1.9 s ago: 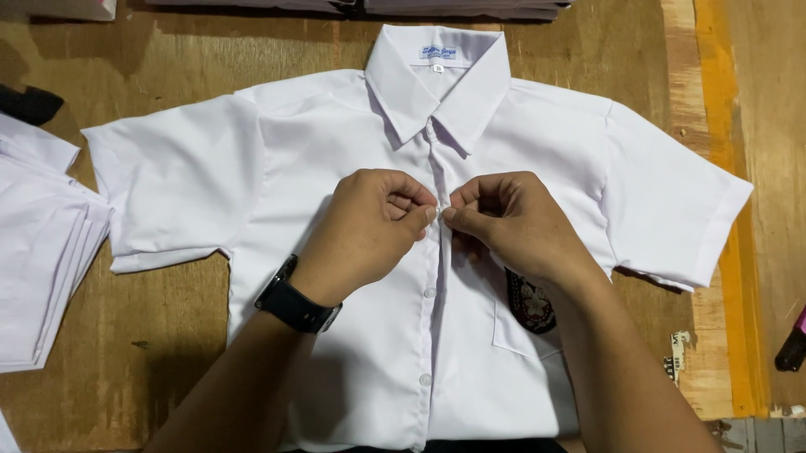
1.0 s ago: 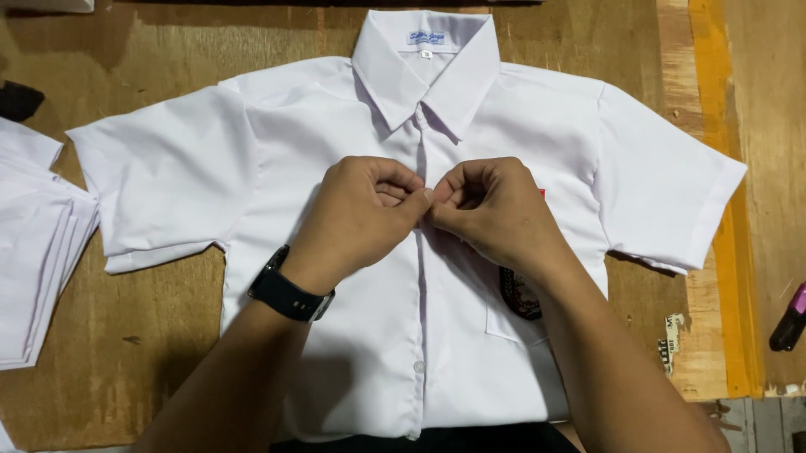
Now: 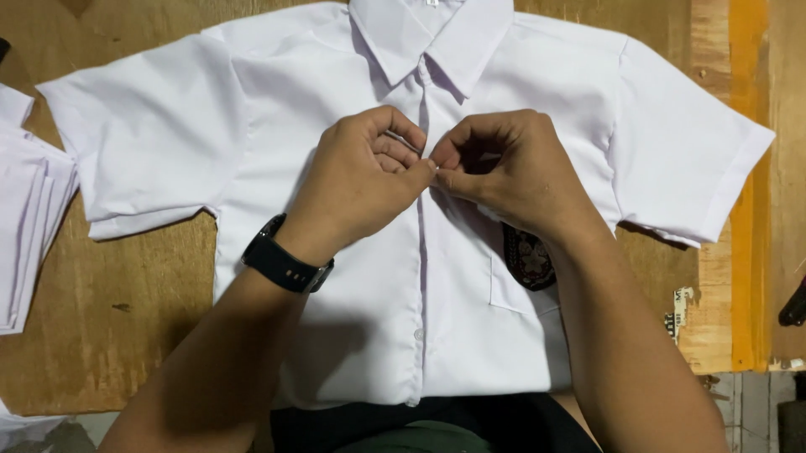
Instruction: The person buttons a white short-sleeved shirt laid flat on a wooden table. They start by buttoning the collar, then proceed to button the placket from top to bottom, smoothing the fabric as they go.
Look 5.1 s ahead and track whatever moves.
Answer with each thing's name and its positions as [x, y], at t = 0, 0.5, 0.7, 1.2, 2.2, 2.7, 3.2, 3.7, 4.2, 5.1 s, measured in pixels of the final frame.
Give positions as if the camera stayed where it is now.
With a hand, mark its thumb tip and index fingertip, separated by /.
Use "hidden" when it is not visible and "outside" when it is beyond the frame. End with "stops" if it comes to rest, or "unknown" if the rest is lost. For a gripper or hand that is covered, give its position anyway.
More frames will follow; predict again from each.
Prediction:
left hand: [424, 167]/[421, 153] [427, 169]/[421, 147] [431, 160]/[405, 151] [419, 163]/[391, 153] [426, 161]/[401, 156] [426, 158]/[404, 155] [438, 168]/[412, 141] [423, 172]/[437, 174] [439, 178]/[443, 171] [417, 169]/[421, 166]
right hand: [431, 183]/[436, 168] [430, 189]/[430, 147] [428, 180]/[436, 145] [430, 183]/[434, 160] [435, 173]/[440, 145] [437, 169]/[440, 145] [421, 201]/[433, 144] [456, 179]/[461, 129] [443, 171]/[462, 127] [455, 168]/[478, 123]

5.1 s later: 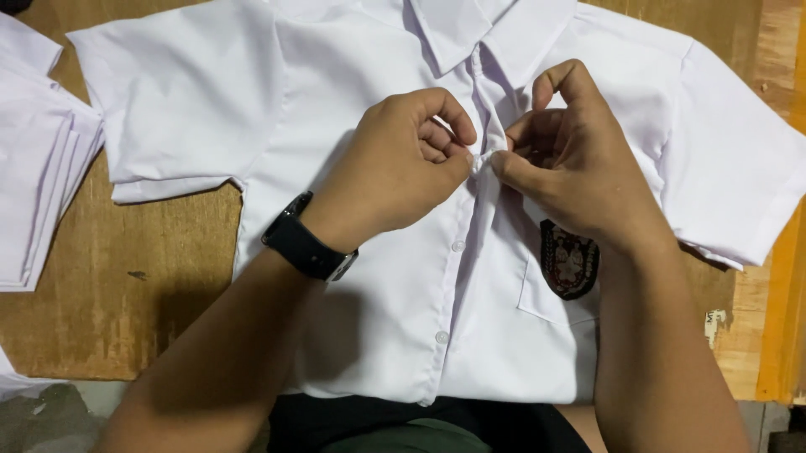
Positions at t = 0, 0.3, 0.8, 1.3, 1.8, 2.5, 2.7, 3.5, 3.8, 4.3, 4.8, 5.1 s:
left hand: [465, 156]/[469, 154] [455, 155]/[460, 150] [470, 157]/[473, 162] [476, 151]/[486, 158] [480, 154]/[481, 158] [473, 154]/[479, 158] [474, 155]/[480, 159] [475, 155]/[478, 163] [475, 156]/[478, 163] [476, 159]/[485, 157] [477, 147]/[473, 154] [476, 140]/[464, 149]
right hand: [501, 159]/[536, 113] [506, 160]/[539, 114] [495, 166]/[529, 123] [490, 164]/[528, 122] [492, 164]/[536, 126] [490, 155]/[539, 124] [490, 154]/[542, 122] [490, 151]/[545, 122] [491, 153]/[543, 121] [492, 160]/[545, 116] [473, 165]/[537, 132] [477, 169]/[531, 128]

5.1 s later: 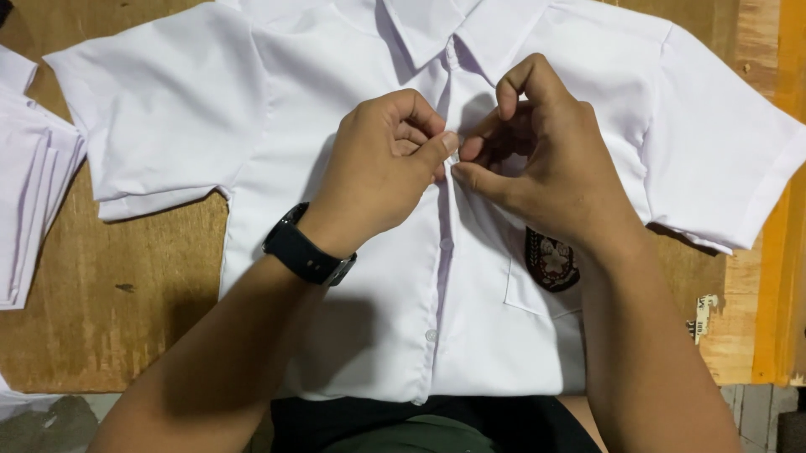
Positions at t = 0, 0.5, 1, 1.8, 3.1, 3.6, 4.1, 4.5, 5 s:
left hand: [455, 137]/[444, 147] [448, 139]/[444, 146] [453, 133]/[447, 148] [449, 138]/[441, 124] [459, 151]/[418, 127] [454, 145]/[415, 124] [449, 142]/[416, 127] [428, 146]/[409, 128] [449, 144]/[423, 129]
right hand: [457, 166]/[505, 123] [449, 168]/[460, 149] [452, 170]/[459, 158] [457, 167]/[464, 159] [458, 173]/[468, 134] [474, 158]/[475, 130] [459, 170]/[465, 156] [462, 181]/[455, 159] [458, 172]/[463, 157]

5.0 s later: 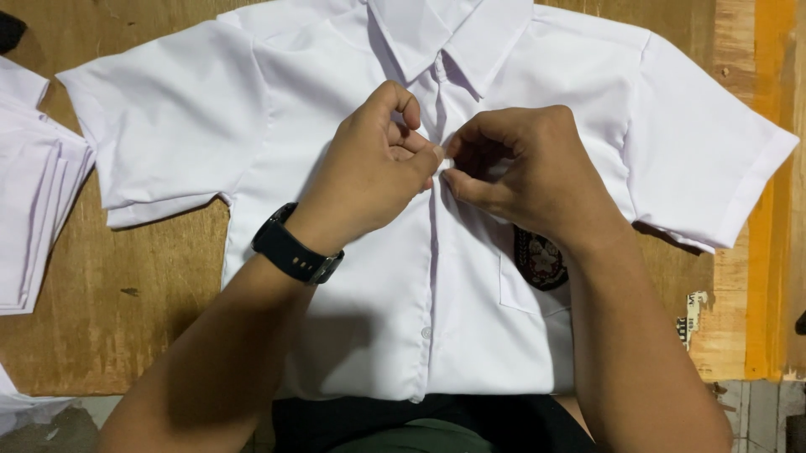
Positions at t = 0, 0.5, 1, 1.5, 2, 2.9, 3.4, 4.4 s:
left hand: [439, 149]/[413, 135] [439, 158]/[439, 153] [440, 173]/[440, 152] [448, 161]/[450, 161] [446, 163]/[452, 166] [456, 166]/[456, 166] [447, 168]/[455, 166] [449, 165]/[454, 166]
right hand: [448, 176]/[452, 162] [456, 177]/[451, 171] [431, 167]/[463, 187] [461, 161]/[491, 189] [462, 179]/[486, 184] [459, 171]/[472, 180] [447, 179]/[476, 185] [460, 168]/[467, 185]

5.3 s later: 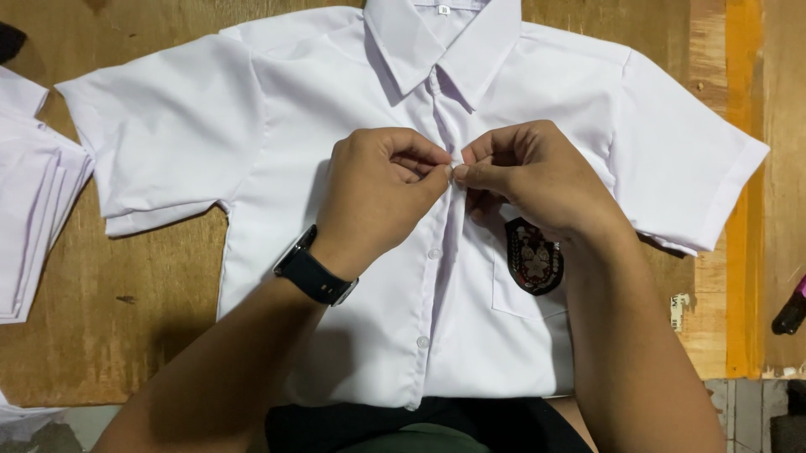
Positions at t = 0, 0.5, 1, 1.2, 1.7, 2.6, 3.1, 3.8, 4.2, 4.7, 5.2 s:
white short-sleeved shirt with pocket badge: [445, 213] [442, 212] [430, 213] [431, 214] [430, 214] [431, 212] [433, 213] [433, 211] [432, 214] [426, 212] [438, 189]
left hand: [452, 170]/[449, 172] [440, 170]/[442, 167] [445, 155]/[421, 151] [442, 152]/[416, 149] [439, 154]/[403, 151] [448, 147]/[412, 134] [450, 164]/[420, 135] [441, 164]/[416, 143] [440, 165]/[425, 119] [299, 48]/[246, 8] [453, 89]/[470, 31]
right hand: [453, 170]/[464, 182] [446, 173]/[455, 177] [440, 174]/[452, 179] [437, 186]/[454, 183] [441, 188]/[452, 186] [441, 183]/[462, 181] [448, 181]/[462, 185] [453, 165]/[466, 182] [449, 161]/[463, 183] [595, 73]/[627, 59] [449, 197]/[484, 122]

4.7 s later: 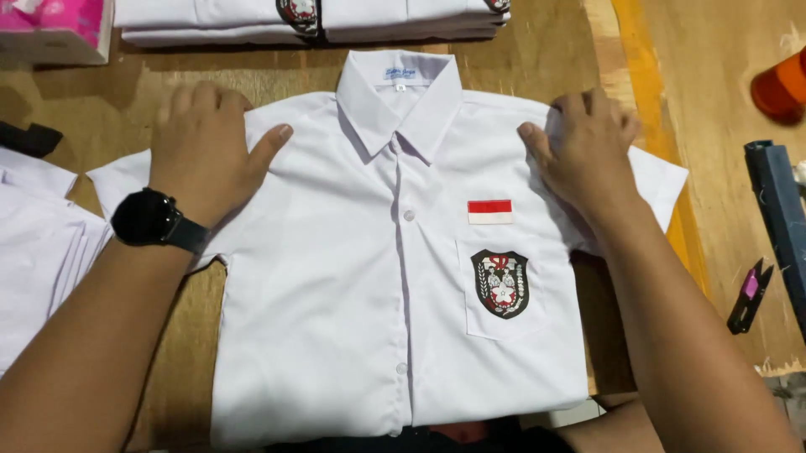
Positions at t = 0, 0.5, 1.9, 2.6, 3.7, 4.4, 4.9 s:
white short-sleeved shirt with pocket badge: [404, 252] [408, 230] [404, 244] stops
left hand: [283, 127]/[240, 101] [407, 149]/[416, 105] [433, 194]/[437, 139] outside/[371, 427] [367, 422]/[367, 430] [359, 448]/[368, 426] [379, 279]/[384, 280]
right hand: [529, 124]/[554, 111] [415, 236]/[436, 173] outside/[383, 431] [445, 424]/[450, 430] [496, 347]/[498, 334] outside [413, 281]/[423, 278]

